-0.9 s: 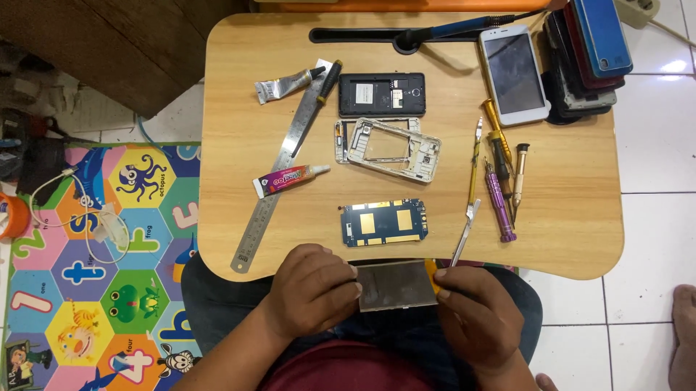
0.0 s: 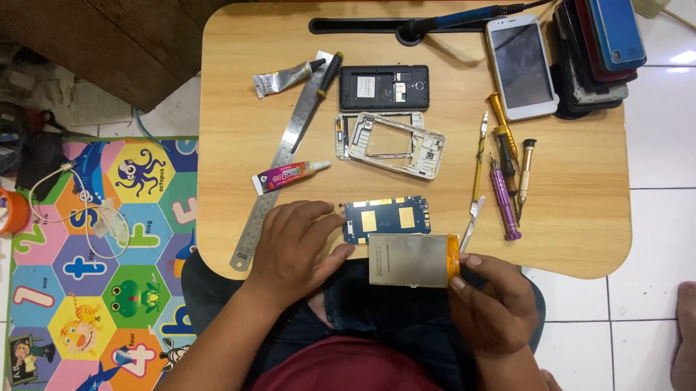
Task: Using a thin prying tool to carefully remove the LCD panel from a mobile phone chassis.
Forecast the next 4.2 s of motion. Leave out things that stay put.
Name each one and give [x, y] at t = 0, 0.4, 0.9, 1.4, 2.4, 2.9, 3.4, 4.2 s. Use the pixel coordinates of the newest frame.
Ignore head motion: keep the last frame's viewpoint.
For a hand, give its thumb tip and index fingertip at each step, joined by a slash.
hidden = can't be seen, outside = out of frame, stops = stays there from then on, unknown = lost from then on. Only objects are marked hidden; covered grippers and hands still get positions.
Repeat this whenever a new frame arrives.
LCD panel with orange flex cable: [412, 261] [414, 233] [388, 221] [390, 222] [386, 212] stops
left hand: [349, 243]/[340, 219] [345, 240]/[342, 212] [346, 241]/[346, 204] [350, 250]/[343, 201] [345, 244]/[343, 203] [347, 245]/[344, 203] [358, 241]/[355, 198] [356, 241]/[353, 197]
right hand: [449, 271]/[461, 283] [443, 249]/[446, 242] [417, 215]/[410, 192] [401, 245]/[393, 203] [402, 233]/[388, 197] [402, 236]/[394, 203] [410, 235]/[399, 203] [404, 235]/[401, 211]

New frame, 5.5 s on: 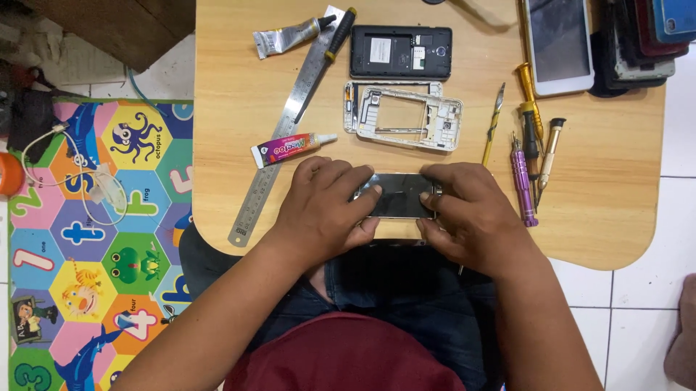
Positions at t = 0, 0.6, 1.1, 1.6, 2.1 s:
white phone midframe with camera cutout: [408, 119] [408, 119] [408, 119] [407, 121] [394, 159]
left hand: [374, 210]/[374, 191] [380, 215]/[374, 193] [383, 223]/[375, 191] [357, 197]/[348, 183] [363, 224]/[352, 200]
right hand: [417, 220]/[427, 203] [412, 211]/[426, 204] [418, 229]/[436, 193] [435, 163]/[448, 134] [429, 196]/[442, 154]

